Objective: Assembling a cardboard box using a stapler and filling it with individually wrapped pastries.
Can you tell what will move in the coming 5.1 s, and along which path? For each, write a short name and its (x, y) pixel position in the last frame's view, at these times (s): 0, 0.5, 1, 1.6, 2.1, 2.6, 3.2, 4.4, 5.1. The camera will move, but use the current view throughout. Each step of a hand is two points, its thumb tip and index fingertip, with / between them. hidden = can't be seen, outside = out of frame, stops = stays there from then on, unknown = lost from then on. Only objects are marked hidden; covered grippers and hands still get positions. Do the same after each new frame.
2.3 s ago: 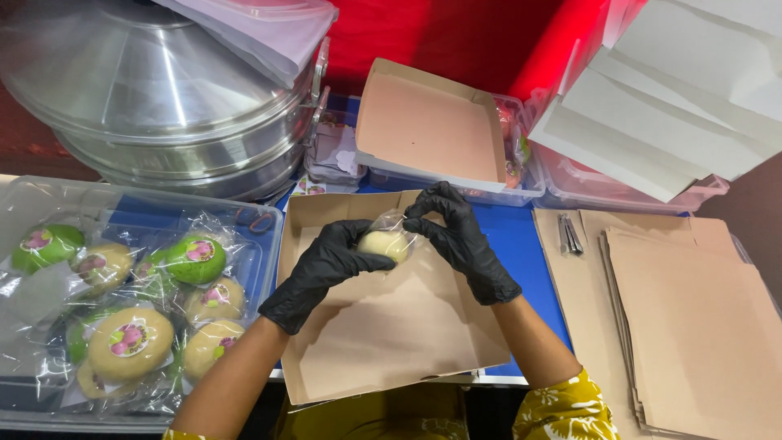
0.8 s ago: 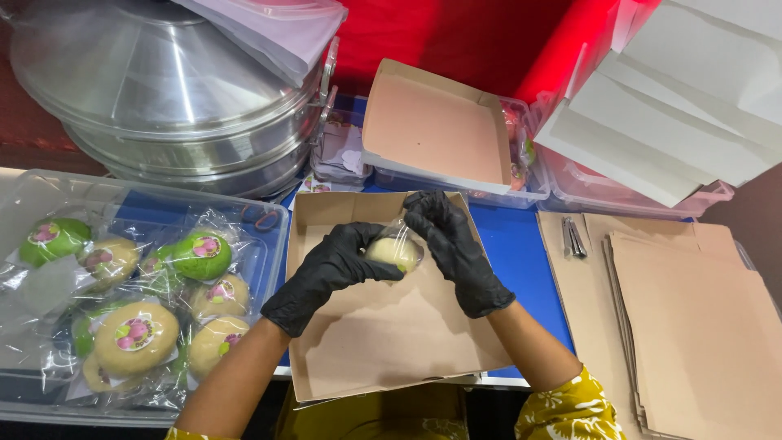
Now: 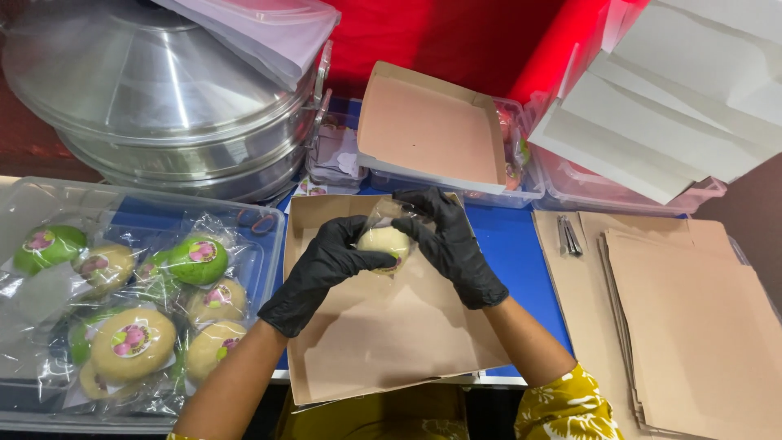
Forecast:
wrapped cream bun: (384, 246) (408, 220) (397, 232) (406, 227) (378, 233) (391, 245) (392, 229) (358, 270) (353, 277)
left hand: (399, 264)/(391, 233) (375, 224)/(371, 212) (371, 212)/(377, 214) (353, 205)/(355, 209) (325, 204)/(337, 209) (345, 202)/(355, 201) (397, 257)/(386, 226) (364, 274)/(357, 225) (227, 257)/(178, 209)
right hand: (392, 219)/(398, 195) (443, 175)/(439, 185) (427, 189)/(423, 198) (449, 189)/(435, 194) (406, 216)/(412, 216) (376, 258)/(383, 214) (404, 189)/(416, 177) (352, 270)/(371, 239) (366, 292)/(358, 263)

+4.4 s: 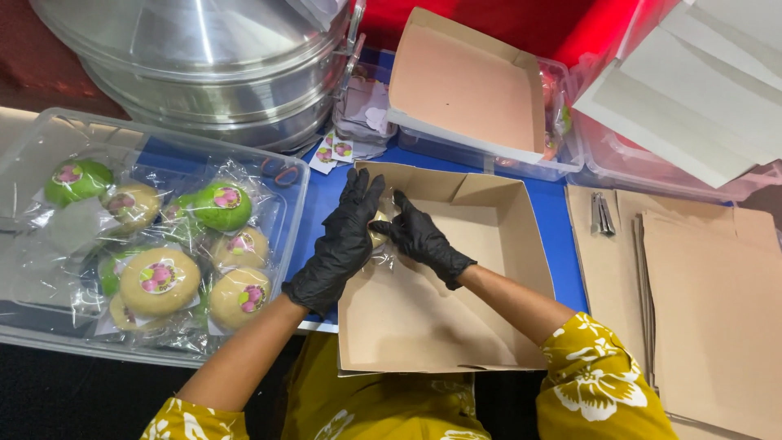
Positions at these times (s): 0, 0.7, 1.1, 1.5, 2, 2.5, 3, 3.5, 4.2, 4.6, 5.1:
wrapped green bun: (221, 207) (221, 207) (246, 182) (426, 185) (451, 202) (419, 184) (405, 178) (415, 185) (421, 189) (423, 199) (443, 226)
left hand: (385, 233)/(382, 182) (249, 203)/(202, 151) (249, 215)/(226, 175) (428, 224)/(406, 174) (427, 147)/(430, 148) (430, 176)/(408, 171) (415, 156)/(395, 168) (426, 157)/(390, 166) (440, 163)/(416, 169) (435, 195)/(414, 184) (430, 253)/(437, 180)
right hand: (373, 228)/(394, 198) (387, 250)/(381, 221) (400, 237)/(391, 206) (450, 160)/(442, 150) (427, 179)/(443, 161) (424, 208)/(449, 148) (427, 212)/(432, 190) (421, 232)/(414, 216) (411, 258)/(411, 232) (440, 215)/(465, 196) (444, 194)/(445, 177)

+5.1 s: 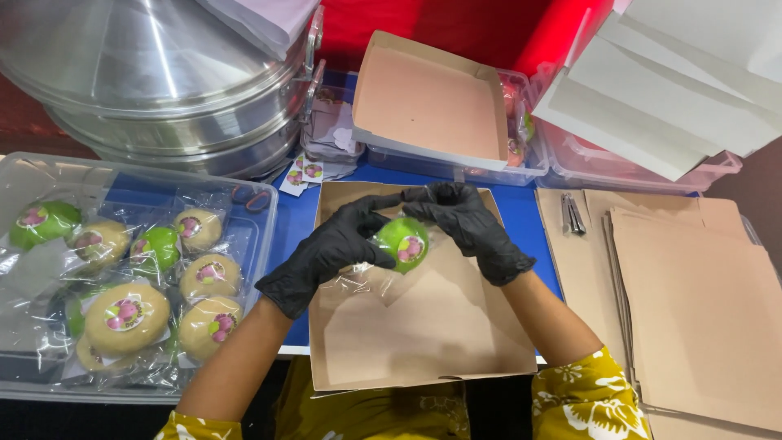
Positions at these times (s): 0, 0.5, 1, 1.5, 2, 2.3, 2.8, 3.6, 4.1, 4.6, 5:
wrapped green bun: (402, 243) (388, 200) (385, 202) (388, 202) (409, 252) (397, 245) (383, 251) (390, 258) stops
wrapped cream bun: (197, 229) (197, 229) (197, 229) (197, 229) (197, 229) (197, 229) (197, 229) (230, 196) (418, 244) (432, 235) (416, 228)
left hand: (395, 271)/(398, 198) (359, 183)/(352, 181) (351, 183)/(354, 183) (356, 173)/(360, 178) (392, 195)/(391, 192) (365, 246)/(347, 238) (310, 208)/(299, 185) (230, 172)/(202, 172) (420, 191)/(407, 188) (406, 187)/(404, 185) (431, 247)/(417, 219)
right hand: (407, 211)/(407, 194) (421, 163)/(424, 169) (430, 158)/(417, 165) (427, 163)/(415, 174) (409, 238)/(410, 210) (401, 240)/(417, 220) (395, 244)/(405, 231) (405, 224)/(405, 206) (428, 183)/(426, 187) (457, 176)/(452, 182) (454, 181)/(455, 177)

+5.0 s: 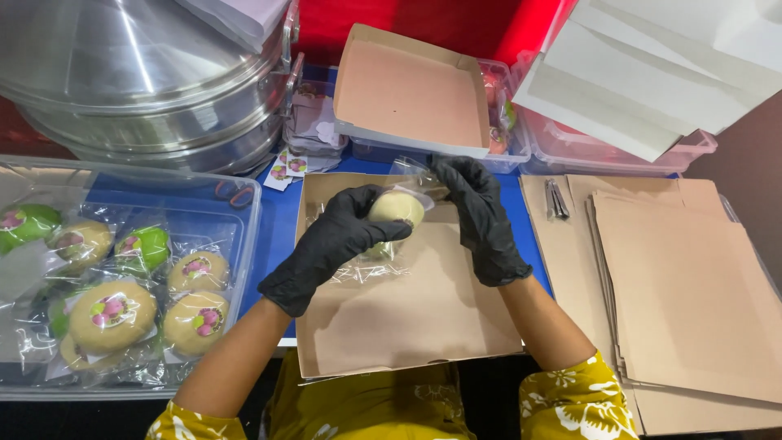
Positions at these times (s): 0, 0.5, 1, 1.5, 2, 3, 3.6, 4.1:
wrapped cream bun: (397, 211) (415, 203) (381, 179) (370, 183) (370, 194) (405, 249) (409, 217) (409, 213)
left hand: (413, 231)/(400, 204) (403, 218)/(390, 189) (371, 167)/(384, 171) (359, 188)/(363, 187) (361, 181)/(367, 189) (400, 280)/(398, 230) (380, 239)/(366, 225) (388, 238)/(370, 212)
right hand: (433, 165)/(435, 161) (449, 158)/(451, 166) (393, 248)/(387, 233) (394, 239)/(389, 218) (393, 238)/(395, 229) (402, 189)/(405, 196) (442, 160)/(443, 181) (459, 162)/(451, 185)

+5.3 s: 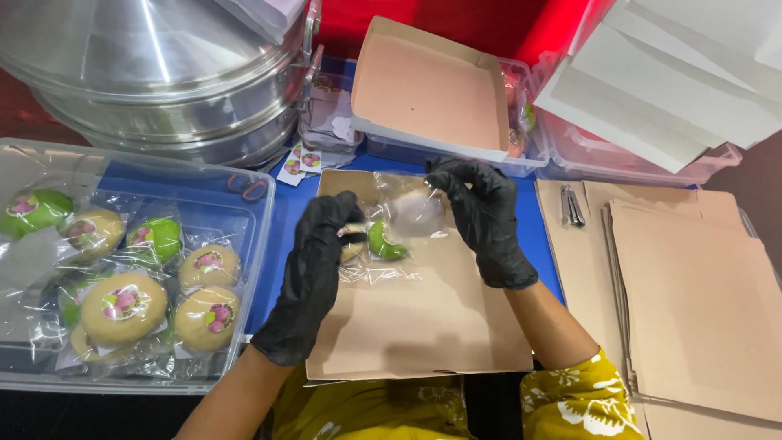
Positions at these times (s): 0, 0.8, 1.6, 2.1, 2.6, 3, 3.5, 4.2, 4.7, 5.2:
wrapped cream bun: (415, 213) (422, 248) (445, 236) (436, 239) (431, 240) (448, 240) stops
wrapped green bun: (153, 240) (153, 240) (153, 240) (153, 240) (153, 240) (153, 240) hidden hidden (176, 176) (419, 239)
left hand: (341, 205)/(351, 202) (434, 277)/(428, 220) (398, 271)/(406, 246) (396, 272)/(407, 242) (396, 278)/(400, 229) (373, 283)/(366, 230) (205, 221)/(174, 210) (178, 197)/(145, 164) (154, 178)/(55, 125) (341, 239)/(378, 221)
right hand: (424, 174)/(431, 171) (393, 186)/(401, 191) (438, 239)/(461, 194) (436, 239)/(440, 201) (417, 282)/(411, 222) (408, 295)/(387, 240) (414, 287)/(392, 235) (417, 289)/(394, 235) (442, 276)/(437, 220) (439, 236)/(437, 223)

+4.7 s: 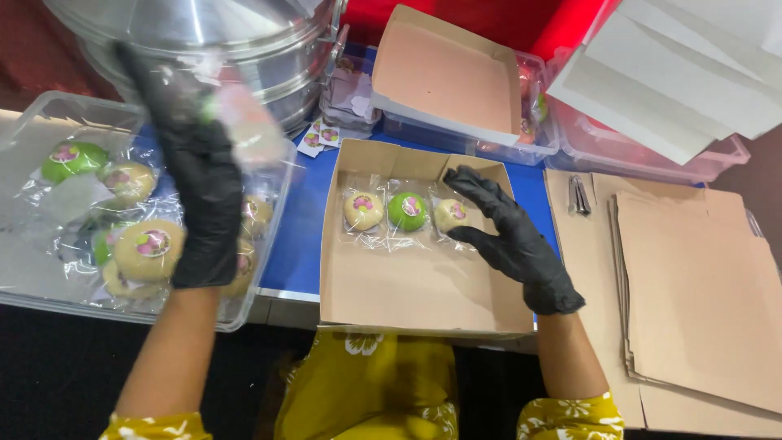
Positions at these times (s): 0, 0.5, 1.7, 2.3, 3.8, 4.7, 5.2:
wrapped green bun: (217, 112) (437, 208) (422, 208) (446, 180) (451, 189) (449, 187) (376, 266)
left hand: (199, 110)/(120, 54) (357, 197)/(392, 185) (443, 223)/(434, 194) (397, 163)/(405, 158) (430, 142)/(427, 155) (454, 201)/(441, 167) (376, 220)/(385, 187)
right hand: (449, 236)/(447, 181) (449, 195)/(448, 184) (438, 164)/(449, 160) (503, 165)/(498, 173) (482, 178)/(504, 172) (432, 203)/(471, 159) (367, 269)/(378, 249)

